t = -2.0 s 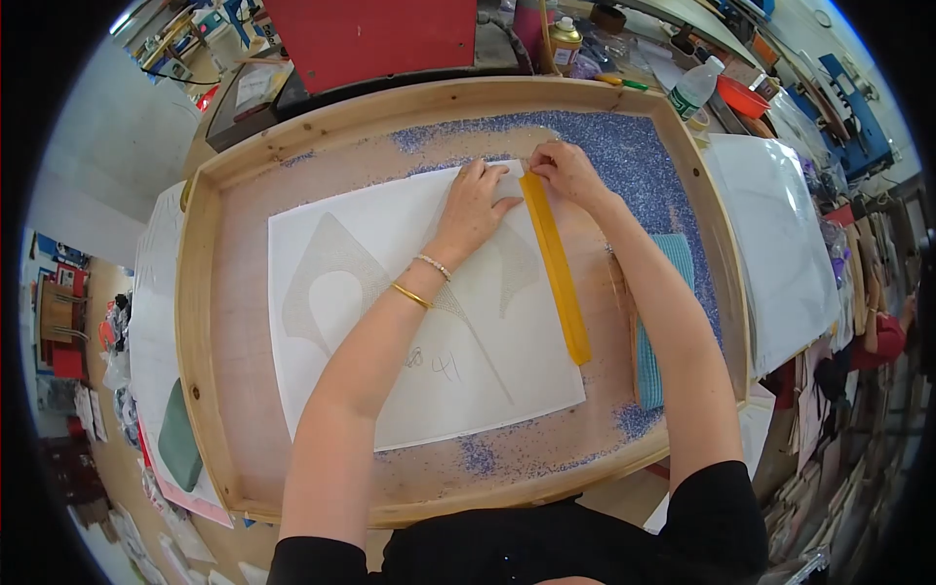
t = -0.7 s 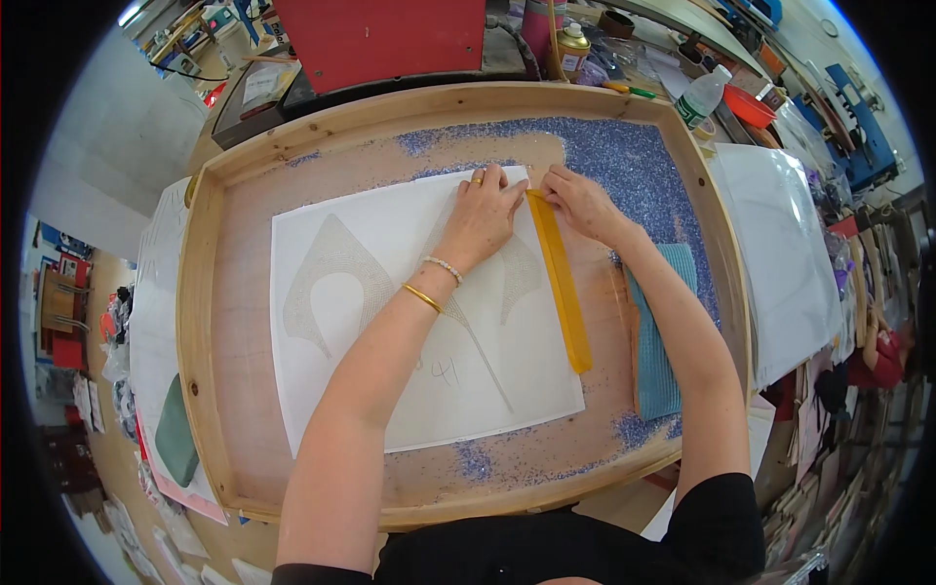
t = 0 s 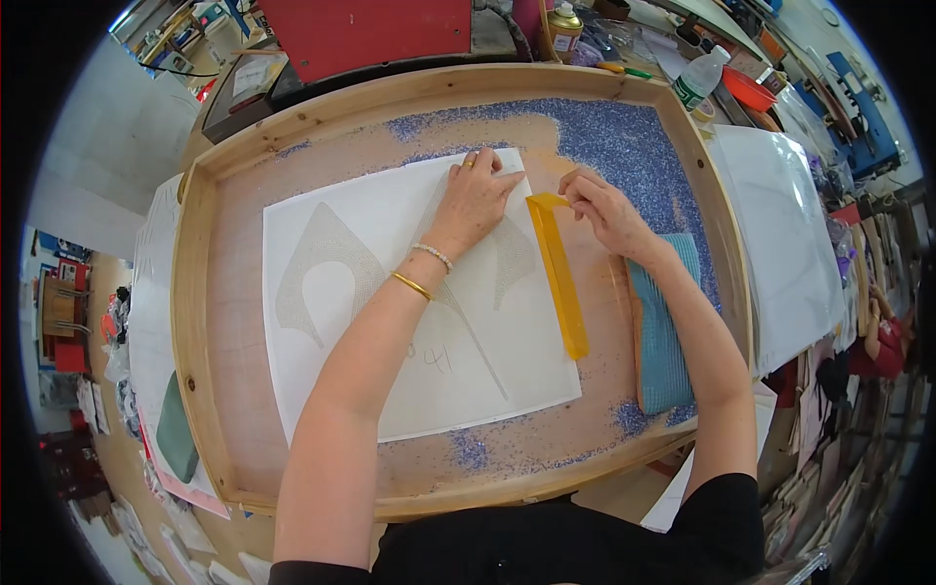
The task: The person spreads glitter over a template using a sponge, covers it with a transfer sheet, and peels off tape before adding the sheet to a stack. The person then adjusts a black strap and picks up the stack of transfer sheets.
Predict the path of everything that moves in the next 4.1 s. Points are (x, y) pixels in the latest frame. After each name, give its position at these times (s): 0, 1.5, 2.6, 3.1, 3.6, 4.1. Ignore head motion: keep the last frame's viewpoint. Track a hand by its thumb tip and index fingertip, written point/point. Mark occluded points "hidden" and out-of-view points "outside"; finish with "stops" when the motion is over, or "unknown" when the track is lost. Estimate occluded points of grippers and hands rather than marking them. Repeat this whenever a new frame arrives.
yellow tape strip: (557, 266) (794, 433) hidden hidden hidden hidden
white patterned template sheet: (424, 307) (424, 307) (424, 307) (414, 299) (346, 197) (685, 248)
left hand: (505, 187)/(520, 176) (527, 268)/(541, 240) (265, 344)/(238, 321) (299, 367)/(273, 325) (142, 381)/(113, 328) (380, 404)/(344, 283)
right hand: (581, 201)/(577, 201) (855, 519)/(864, 506) (757, 366)/(773, 362) (763, 369)/(778, 350) (481, 437)/(511, 432) (773, 484)/(782, 469)

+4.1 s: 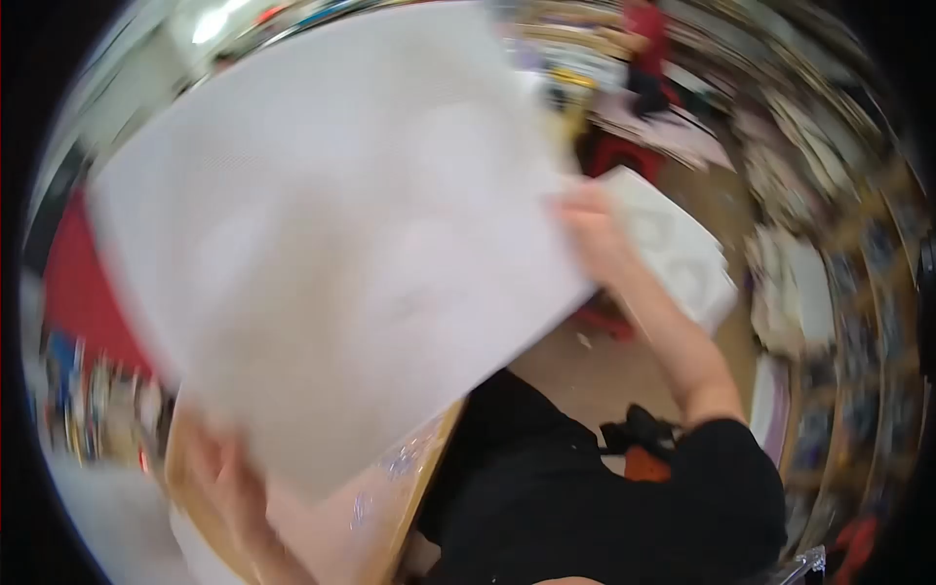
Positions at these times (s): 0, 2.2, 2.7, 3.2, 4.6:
white patterned template sheet: (336, 241) (658, 249) stops
black pouch with buckle strap: (641, 433) hidden (692, 424) (790, 316) (584, 7)
left hand: (230, 434)/(194, 404) (429, 471)/(440, 443) (560, 412)/(580, 386) (770, 406)/(785, 350) (595, 54)/(608, 62)
right hand: (559, 211)/(550, 197) (676, 446)/(686, 451) (778, 379)/(778, 390) (817, 284)/(819, 318) (614, 36)/(625, 52)

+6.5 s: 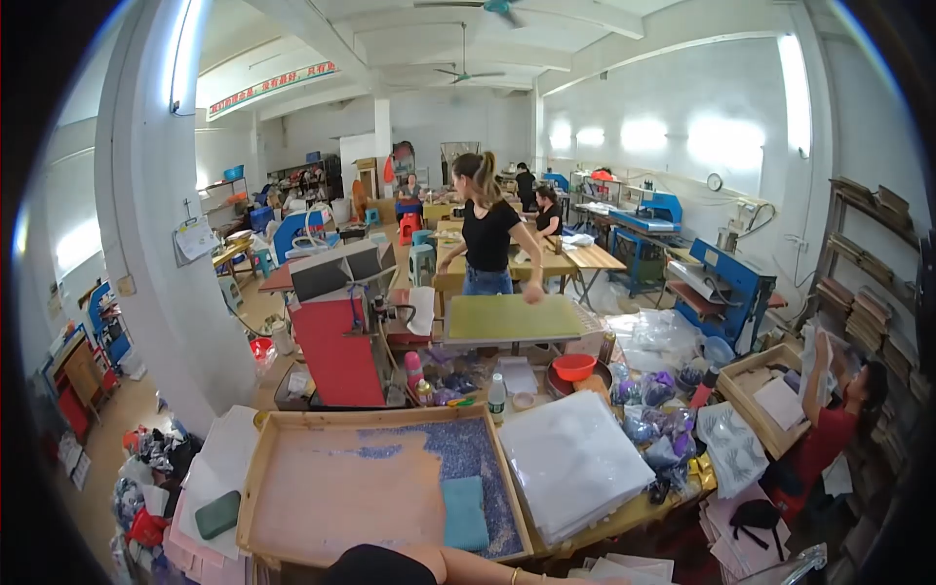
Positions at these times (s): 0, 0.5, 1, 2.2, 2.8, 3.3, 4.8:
black pouch with buckle strap: hidden hidden outside outside hidden hidden (436, 564)

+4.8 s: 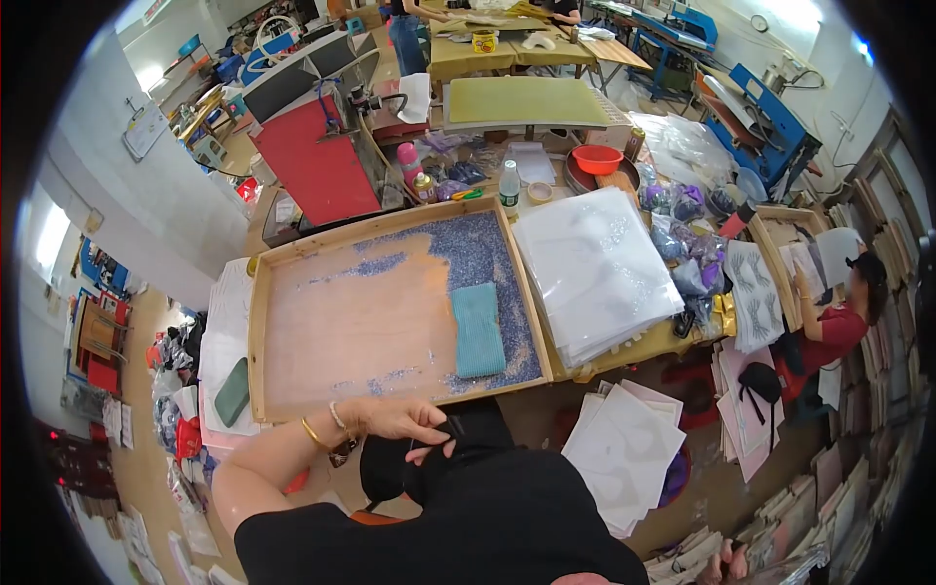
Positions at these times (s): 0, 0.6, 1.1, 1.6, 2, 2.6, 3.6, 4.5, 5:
black pouch with buckle strap: (448, 430) (588, 477) (538, 430) (541, 431) (549, 442) (551, 460) (556, 454) (565, 465) (549, 459)
left hand: (444, 443)/(443, 458) (540, 424)/(547, 438) (550, 433)/(542, 436) (550, 431)/(540, 435) (557, 445)/(556, 443) (552, 449)/(547, 455) (560, 459)/(552, 458) (556, 455)/(551, 464) (542, 437)/(548, 448)
right hand: (739, 556)/(725, 562) (675, 430)/(667, 448) (552, 433)/(551, 446) (553, 447)/(560, 449) (562, 447)/(557, 451) (574, 465)/(578, 465) (568, 470)/(574, 453) (583, 467)/(570, 461) (570, 468)/(559, 459)

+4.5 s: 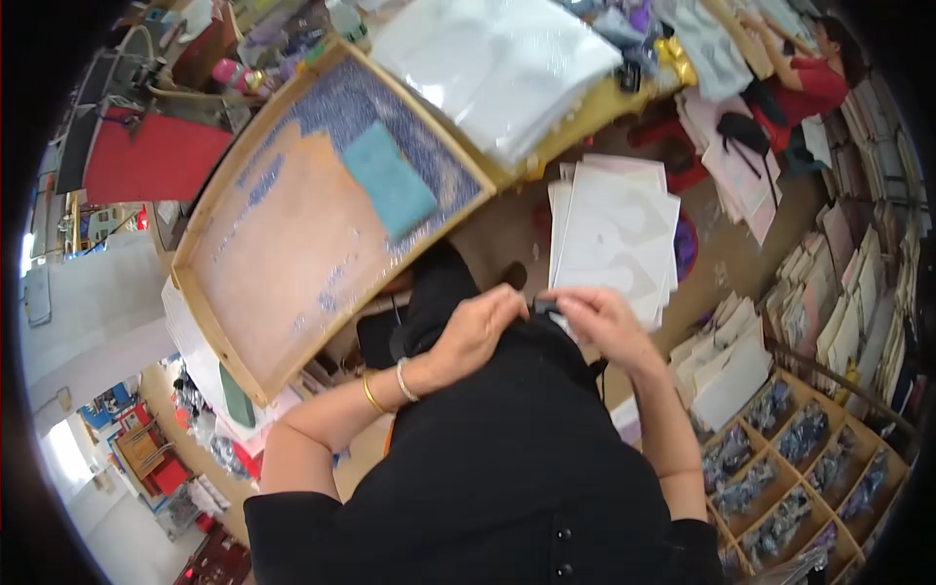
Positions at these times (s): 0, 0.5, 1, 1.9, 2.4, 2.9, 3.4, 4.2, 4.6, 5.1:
black pouch with buckle strap: (538, 309) (515, 305) (520, 306) (548, 318) (558, 323) hidden hidden (573, 325) (579, 330) (573, 335)
left hand: (517, 302)/(520, 313) (489, 284)/(508, 291) (511, 294)/(527, 296) (564, 343)/(551, 320) (573, 360)/(572, 344) unknown
right hand: (563, 304)/(543, 299) (547, 310)/(530, 300) (540, 312)/(527, 301) (591, 313)/(592, 308) (619, 339)/(617, 332) unknown

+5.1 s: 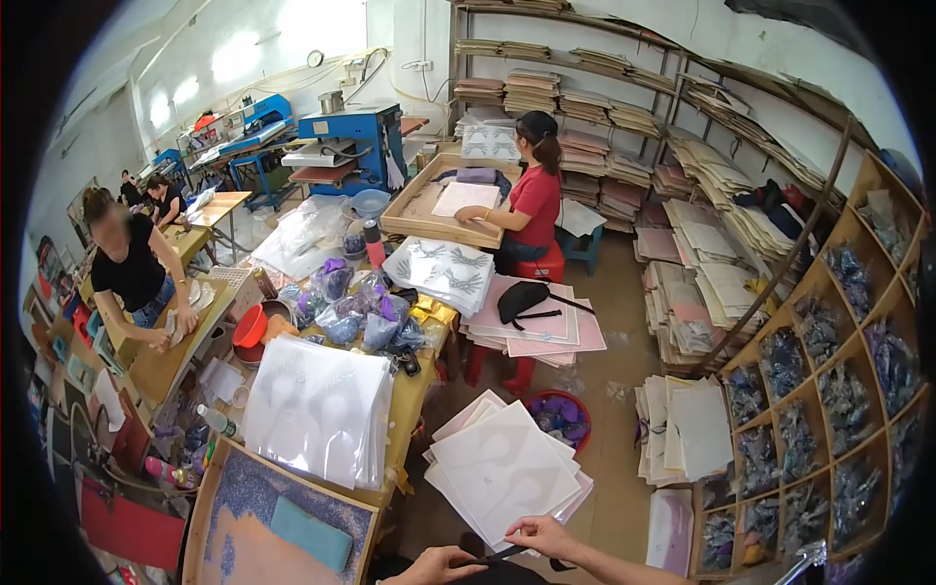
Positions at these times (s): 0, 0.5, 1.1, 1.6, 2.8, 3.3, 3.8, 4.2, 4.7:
black pouch with buckle strap: (493, 559) (496, 569) (508, 557) outside outside hidden hidden hidden hidden
glossy white transfer sheets: (319, 409) (319, 409) (319, 409) (319, 409) (319, 409) (319, 409) (277, 384) stops
left hand: (480, 570)/(475, 564) (475, 572)/(471, 565) (409, 531)/(409, 527) (415, 559)/(411, 553) (318, 453)/(309, 471) (314, 456)/(307, 474) (309, 453)/(313, 468) (318, 448)/(309, 466) (276, 402)/(250, 392)
right hand: (507, 540)/(508, 537) (512, 552)/(513, 550) (570, 533)/(571, 531) (568, 523)/(568, 525) (398, 398)/(397, 398) (374, 267)/(377, 262) (315, 338)/(315, 335) (315, 353)/(316, 348) (286, 343)/(278, 332)

